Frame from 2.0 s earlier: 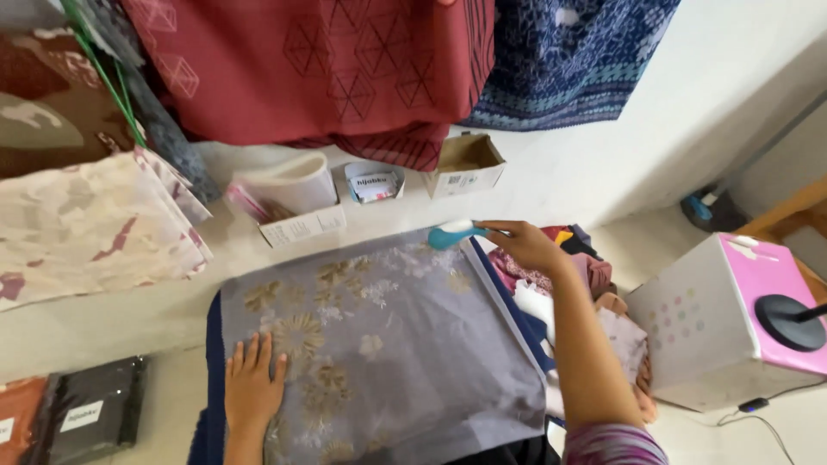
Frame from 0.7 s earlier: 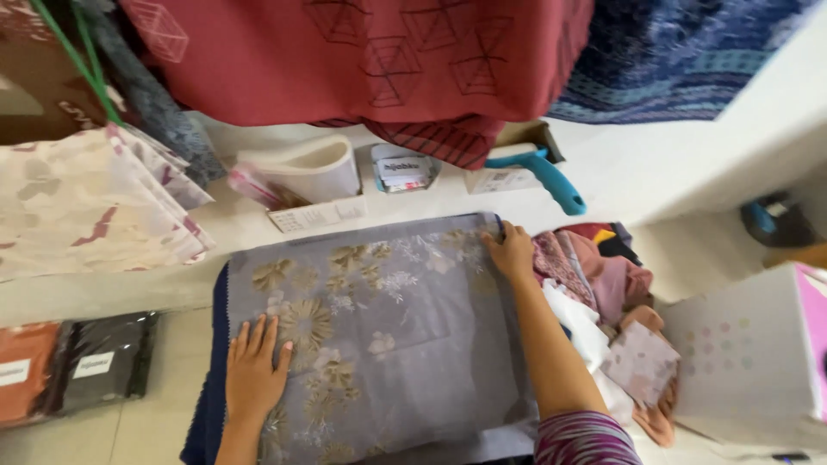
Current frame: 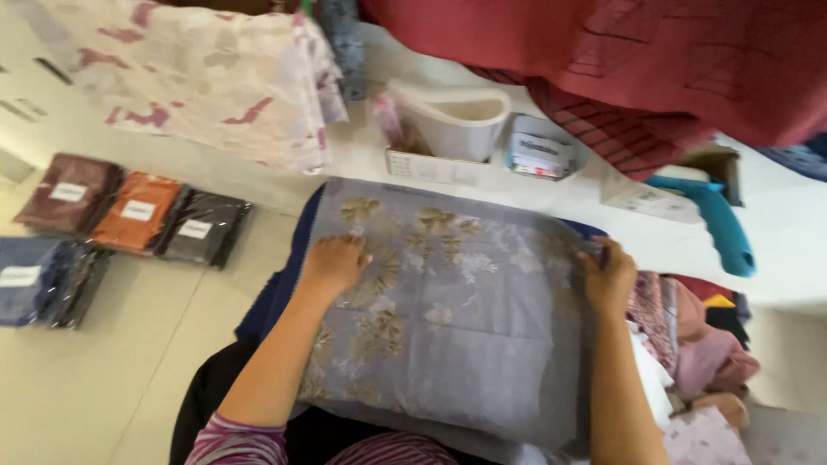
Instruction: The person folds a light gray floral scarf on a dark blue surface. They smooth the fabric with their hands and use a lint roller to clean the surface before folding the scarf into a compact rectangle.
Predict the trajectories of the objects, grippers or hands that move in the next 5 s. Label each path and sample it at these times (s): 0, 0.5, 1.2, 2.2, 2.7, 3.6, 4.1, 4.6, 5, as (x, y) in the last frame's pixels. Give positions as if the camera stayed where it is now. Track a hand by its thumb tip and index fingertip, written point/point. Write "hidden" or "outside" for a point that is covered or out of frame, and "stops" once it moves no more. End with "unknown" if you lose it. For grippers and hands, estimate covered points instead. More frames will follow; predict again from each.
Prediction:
light gray floral scarf: (446, 316) (424, 321) (440, 320) (430, 347) (435, 356) (437, 359) (461, 363) (484, 427) (456, 322)
left hand: (369, 259)/(363, 239) (470, 238)/(488, 224) (323, 201)/(330, 192) (283, 341)/(299, 337) (302, 305)/(306, 292) (295, 290)/(293, 281) (259, 289)/(256, 291) outside/(91, 428) (282, 201)/(282, 190)
right hand: (582, 259)/(595, 242) (577, 277)/(570, 270) (606, 248)/(606, 234) (603, 397)/(594, 390) (601, 347)/(602, 330) (614, 344)/(628, 332) (714, 362)/(721, 357) outside (690, 262)/(681, 252)

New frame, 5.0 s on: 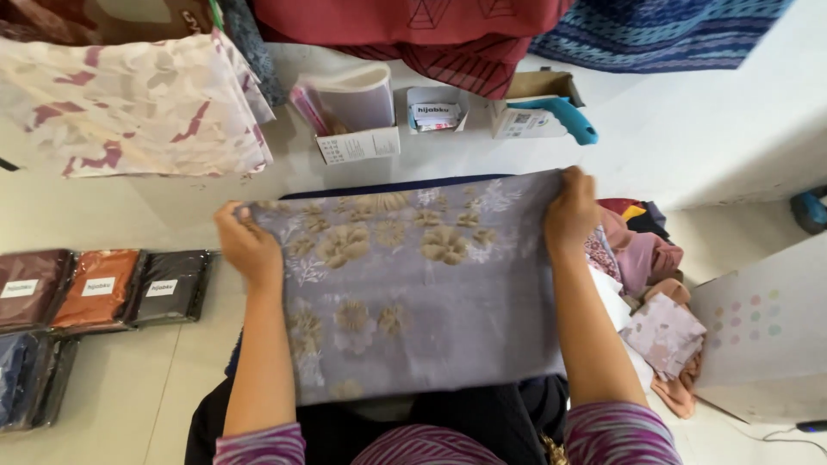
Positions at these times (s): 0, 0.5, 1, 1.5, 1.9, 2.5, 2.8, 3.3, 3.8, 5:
light gray floral scarf: (420, 291) (415, 284) (402, 296) (415, 286) (409, 282) (409, 282) (409, 283) (410, 262) (411, 249) (411, 250)
left hand: (242, 209)/(241, 204) (289, 207)/(284, 207) (377, 234)/(372, 212) (315, 238)/(299, 220) (345, 290)/(336, 261) (349, 334)/(341, 304) (331, 368)/(322, 330) (321, 331)/(313, 333) (307, 272)/(307, 269) (315, 276)/(300, 243)
right hand: (573, 179)/(565, 174) (512, 186)/(518, 191) (417, 231)/(418, 206) (518, 218)/(532, 202) (504, 263)/(515, 235) (491, 305)/(507, 272) (543, 324)/(561, 293) (545, 333)/(542, 327) (546, 258)/(547, 255) (546, 279)/(550, 257)

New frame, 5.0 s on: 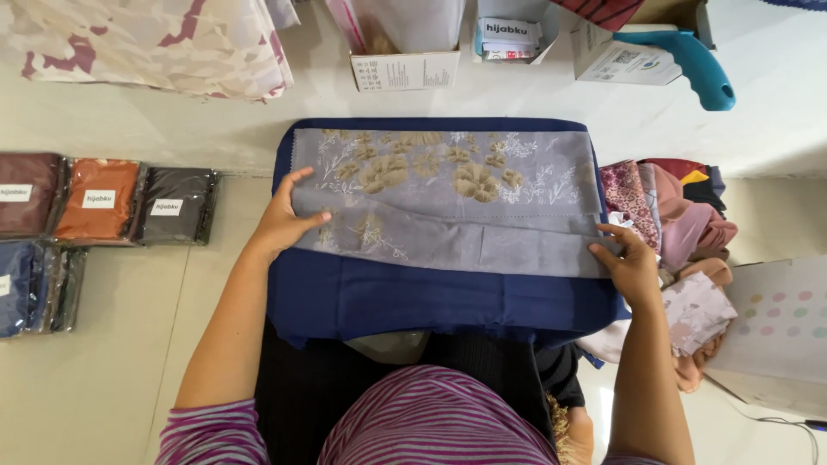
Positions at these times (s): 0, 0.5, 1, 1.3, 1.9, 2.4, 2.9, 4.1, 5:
light gray floral scarf: (446, 200) (446, 200) (448, 200) (448, 201) (444, 214) stops
left hand: (335, 220)/(319, 178) (320, 222)/(303, 180) (331, 220)/(323, 192) (328, 212)/(316, 180) (291, 299)/(292, 286) (291, 317)/(288, 312) (293, 312)/(290, 307) (275, 302)/(272, 298) (291, 297)/(282, 272)
right hand: (592, 250)/(601, 225) (594, 249)/(603, 229) (595, 249)/(602, 230) (596, 250)/(603, 231) (619, 305)/(616, 294) (597, 304)/(582, 294) (363, 291)/(344, 264) (515, 322)/(510, 304) (498, 308)/(491, 302)

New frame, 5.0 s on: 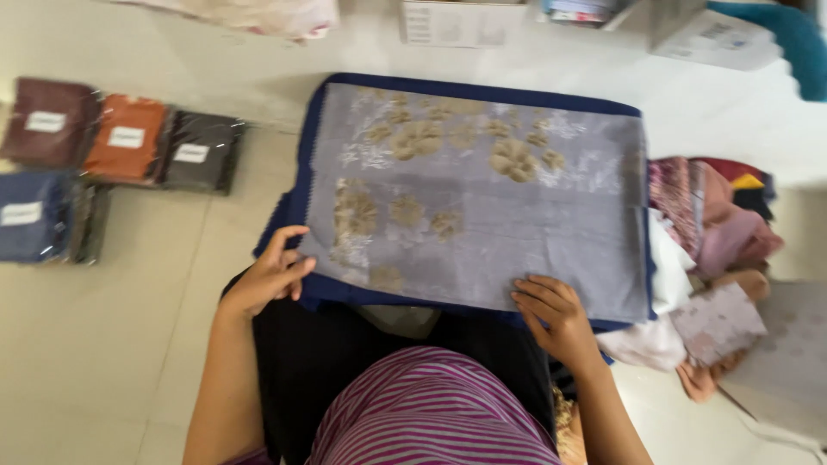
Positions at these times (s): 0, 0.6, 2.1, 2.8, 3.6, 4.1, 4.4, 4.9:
left hand: (309, 263)/(302, 237) (328, 288)/(332, 250) (314, 292)/(324, 277) (304, 283)/(313, 281) (296, 286)/(304, 270) (293, 276)/(301, 266) (287, 277)/(293, 264) (291, 295)/(299, 287)
right hand: (518, 303)/(512, 295) (646, 300)/(659, 296) (637, 333)/(652, 305) (642, 329)/(655, 303) (644, 328)/(656, 298) stops

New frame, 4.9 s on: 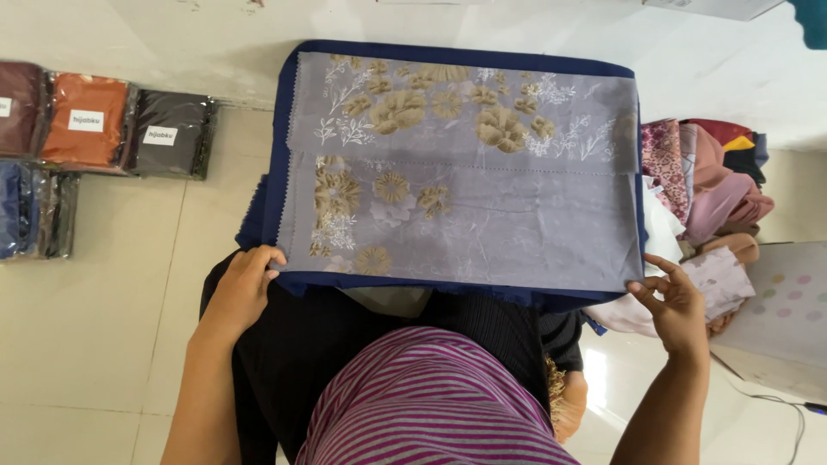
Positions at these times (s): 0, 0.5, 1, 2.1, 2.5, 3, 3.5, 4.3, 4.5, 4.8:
teal-handled lint roller: (811, 23) (811, 23) (811, 23) outside (485, 196) (330, 209) (647, 231) (549, 258) (665, 280) (625, 259)
left hand: (273, 274)/(281, 265) (283, 269)/(283, 257) (437, 240)/(434, 205) (337, 250)/(324, 215) (317, 249)/(300, 223) (300, 255)/(284, 228) (304, 258)/(287, 236) (344, 226)/(338, 193) (343, 228)/(331, 193) (340, 226)/(326, 194)
right hand: (632, 290)/(646, 257) (625, 284)/(653, 247) (494, 237)/(510, 202) outside (529, 194)/(544, 182) (365, 193)/(387, 203) (678, 225)/(683, 246) (567, 257)/(579, 266) (688, 277)/(690, 295) (659, 260)/(658, 280)

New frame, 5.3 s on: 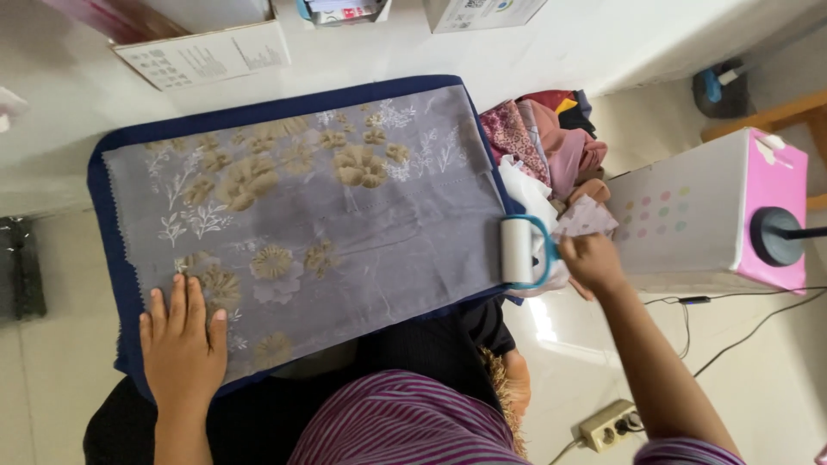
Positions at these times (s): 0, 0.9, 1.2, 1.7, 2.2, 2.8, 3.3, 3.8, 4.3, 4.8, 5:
light gray floral scarf: (314, 230) (314, 230) (314, 230) (314, 230) (314, 230) (314, 230) (314, 230) (314, 230) (315, 227) (323, 220) (326, 212)
teal-handled lint roller: (538, 249) (515, 218) (546, 235) (486, 197) (511, 231) (537, 282) outside (523, 2) (544, 14) stops
left hand: (221, 314)/(190, 283) (228, 272)/(201, 241) (233, 269)/(205, 238) (223, 270)/(195, 240) (229, 272)/(200, 242) (226, 266)/(195, 237) (239, 268)/(209, 236) (224, 267)/(198, 238) (202, 388)/(193, 365) (165, 360)/(163, 354) (139, 328)/(135, 323)
right hand: (563, 241)/(572, 258) (539, 203)/(558, 217) (571, 246)/(582, 257) (493, 218)/(498, 199) (520, 252)/(521, 231) (552, 308)/(551, 287) (630, 26)/(607, 16) outside (508, 293)/(501, 274) (512, 291)/(508, 279) (522, 260)/(520, 254)

